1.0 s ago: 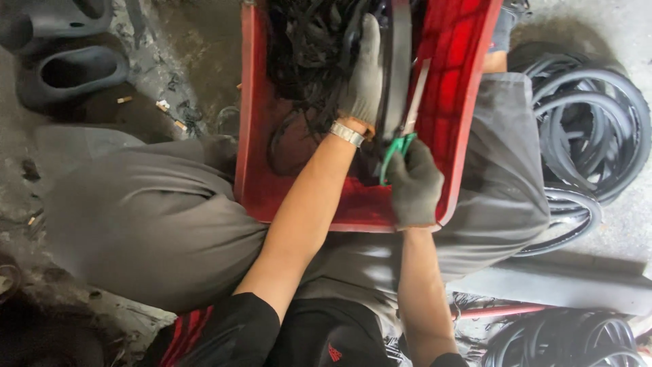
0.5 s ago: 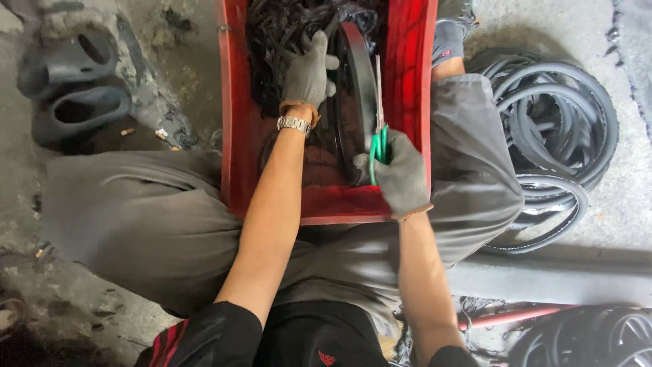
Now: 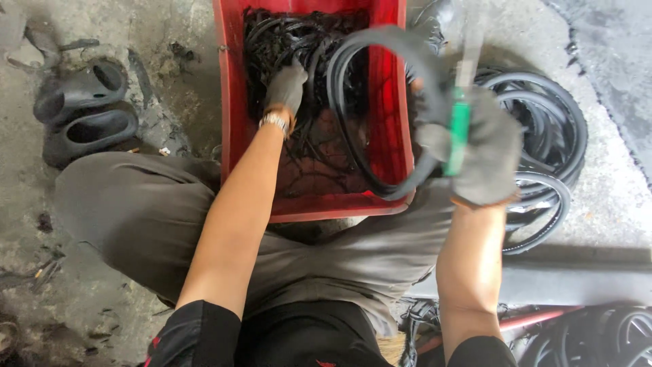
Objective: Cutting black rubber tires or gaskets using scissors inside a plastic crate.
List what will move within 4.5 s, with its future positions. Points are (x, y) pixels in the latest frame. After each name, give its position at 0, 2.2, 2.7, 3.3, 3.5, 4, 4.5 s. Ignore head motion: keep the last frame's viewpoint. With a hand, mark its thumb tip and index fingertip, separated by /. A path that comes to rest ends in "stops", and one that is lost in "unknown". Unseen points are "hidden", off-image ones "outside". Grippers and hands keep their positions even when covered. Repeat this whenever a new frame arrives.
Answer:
green-handled scissors: (461, 94) (502, 177) (555, 234) outside (521, 330) (483, 232) (475, 175)
smooth black rubber ring: (385, 112) hidden (527, 149) outside stops
black rubber ring with ragged edges: (525, 212) (525, 212) (525, 212) (525, 212) (525, 212) (525, 212) (514, 203)
right hand: (422, 136)/(441, 105) (492, 175)/(484, 172) (544, 228)/(526, 216) outside (518, 317)/(504, 315) (485, 222)/(475, 222) (466, 173)/(468, 176)

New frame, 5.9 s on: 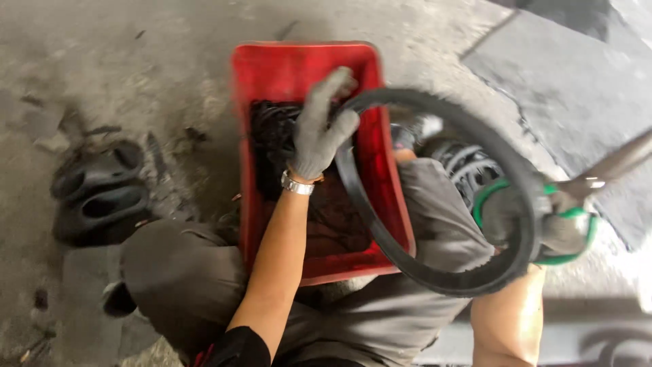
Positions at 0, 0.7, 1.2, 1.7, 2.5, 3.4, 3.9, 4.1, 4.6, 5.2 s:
green-handled scissors: (576, 191) (402, 209) (448, 198) (376, 192) (389, 232) (377, 211) (373, 216) (373, 216) stops
black rubber ring with ragged edges: (438, 192) (300, 179) (302, 155) (317, 136) (281, 124) (309, 142) (309, 139) (309, 140) (316, 151) (321, 158)
left hand: (355, 112)/(341, 78) (334, 124)/(308, 83) (330, 128)/(312, 149) (318, 107)/(356, 113) (316, 135)/(339, 117) (326, 139)/(347, 136) (321, 137)/(342, 133) (322, 139)/(344, 135) (331, 149)/(346, 144) (341, 158)/(354, 160)
right hand: (459, 186)/(470, 159) (389, 237)/(381, 189) (432, 191)/(432, 193) (359, 208)/(370, 190) (370, 240)/(373, 240) (368, 224)/(384, 216) (366, 228)/(383, 215) (366, 228)/(383, 216) stops

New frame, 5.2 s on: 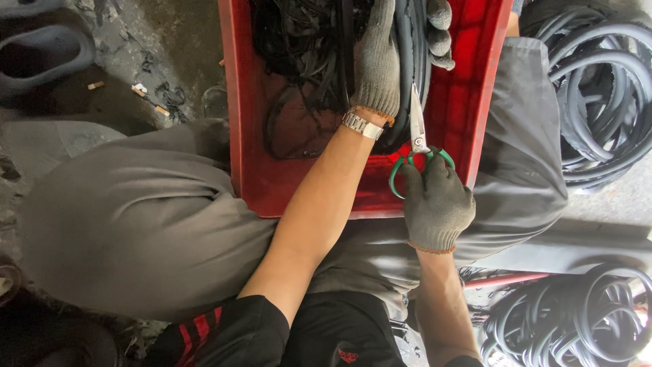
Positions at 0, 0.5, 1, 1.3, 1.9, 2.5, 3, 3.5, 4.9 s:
green-handled scissors: (419, 146) (422, 142) (424, 137) (424, 143) (426, 136) (434, 133) (436, 142) (437, 142) (437, 133)
black rubber ring with ragged edges: (390, 61) (392, 60) (395, 60) (394, 60) (397, 60) (401, 59) stops
left hand: (387, 19)/(404, 27) (387, 20)/(403, 40) (392, 15)/(410, 39) outside/(419, 25) (396, 4)/(430, 6) (403, 4)/(436, 15) outside/(442, 2) outside (412, 7)/(448, 11)
right hand: (403, 163)/(425, 159) (405, 159)/(430, 151) (406, 158)/(431, 150) (409, 158)/(430, 156) (405, 153)/(434, 146) (413, 151)/(444, 141) (421, 158)/(444, 154) (421, 159)/(448, 150) (420, 151)/(444, 150)

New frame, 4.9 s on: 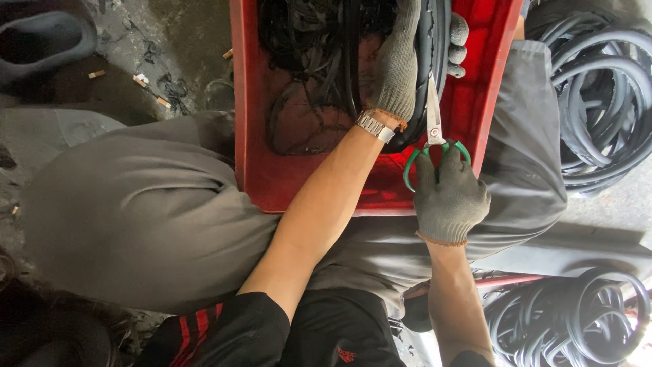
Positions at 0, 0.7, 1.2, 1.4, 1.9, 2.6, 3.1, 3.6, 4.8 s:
left hand: (415, 12)/(449, 18) (414, 6)/(455, 24) (413, 4)/(457, 0) (403, 6)/(448, 7) (411, 1)/(451, 26) (409, 2)/(447, 10) (411, 4)/(453, 16) (414, 5)/(451, 22) (424, 10)/(462, 31)

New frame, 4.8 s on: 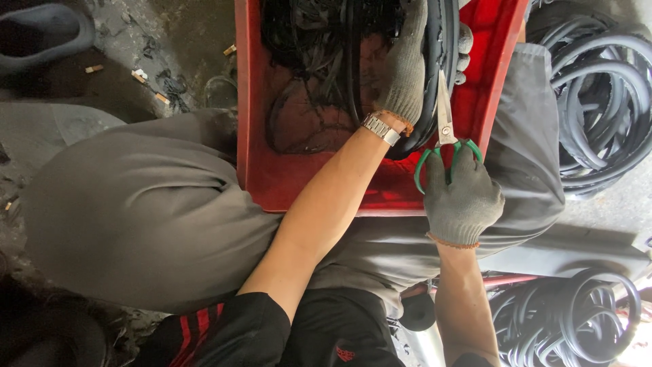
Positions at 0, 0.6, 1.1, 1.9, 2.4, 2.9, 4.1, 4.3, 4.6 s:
green-handled scissors: (447, 135) (445, 128) (475, 122) (436, 131) (439, 129) (456, 144) (429, 141) stops
black rubber ring with ragged edges: (411, 66) (410, 69) (404, 73) (404, 74) (404, 76) (400, 78) (407, 65) stops
left hand: (425, 9)/(463, 30) (421, 10)/(458, 36) (407, 5)/(457, 30) (411, 13)/(447, 25) (409, 14)/(447, 35) (397, 9)/(441, 24) (413, 22)/(432, 43) (416, 19)/(439, 42) (419, 43)/(414, 27)
right hand: (431, 151)/(452, 153) (428, 145)/(451, 148) (473, 139)/(468, 127) (414, 151)/(447, 152) (422, 149)/(447, 150) (451, 157)/(455, 152) (410, 158)/(431, 165) (411, 156)/(433, 162) (411, 153)/(434, 155)

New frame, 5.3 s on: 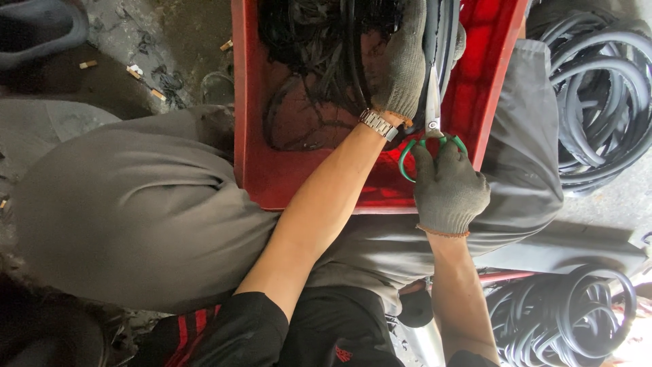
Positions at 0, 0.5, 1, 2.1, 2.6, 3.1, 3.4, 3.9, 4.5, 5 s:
green-handled scissors: (433, 128) (434, 126) (436, 120) (448, 92) (465, 115) (440, 151) (425, 128) (425, 122) (453, 125) (435, 126)
black rubber ring with ragged edges: (411, 59) (411, 60) (410, 59) (408, 59) (407, 62) (411, 63) (402, 51) (405, 47) (405, 52) (407, 54)
left hand: (415, 13)/(441, 25) (421, 14)/(442, 41) (419, 21)/(437, 42) (426, 23)/(454, 41) outside/(439, 7) (411, 5)/(446, 15) outside (402, 12)/(414, 16) (401, 1)/(428, 2) (402, 2)/(426, 8)
right hand: (414, 145)/(438, 150) (415, 143)/(441, 149) (417, 140)/(442, 143) (433, 116)/(453, 118) (463, 137)/(448, 130) (424, 168)/(452, 153) (407, 147)/(438, 151) (403, 141)/(434, 145) (432, 142)/(443, 139) (415, 147)/(442, 151)

